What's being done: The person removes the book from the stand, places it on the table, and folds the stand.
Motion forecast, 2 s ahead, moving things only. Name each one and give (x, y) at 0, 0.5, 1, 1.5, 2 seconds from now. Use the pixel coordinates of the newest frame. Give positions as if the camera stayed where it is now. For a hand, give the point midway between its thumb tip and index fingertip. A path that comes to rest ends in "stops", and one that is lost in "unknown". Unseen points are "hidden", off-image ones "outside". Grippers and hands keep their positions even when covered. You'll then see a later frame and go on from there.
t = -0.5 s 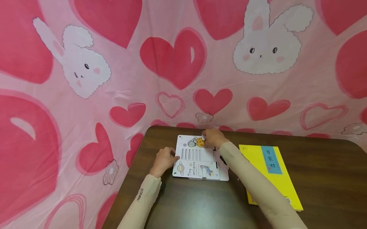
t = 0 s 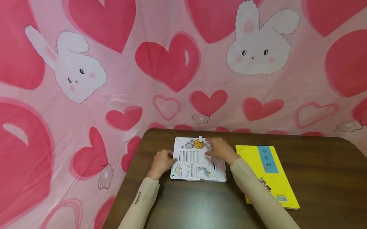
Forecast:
right hand: (206, 148) (212, 159) (219, 169) stops

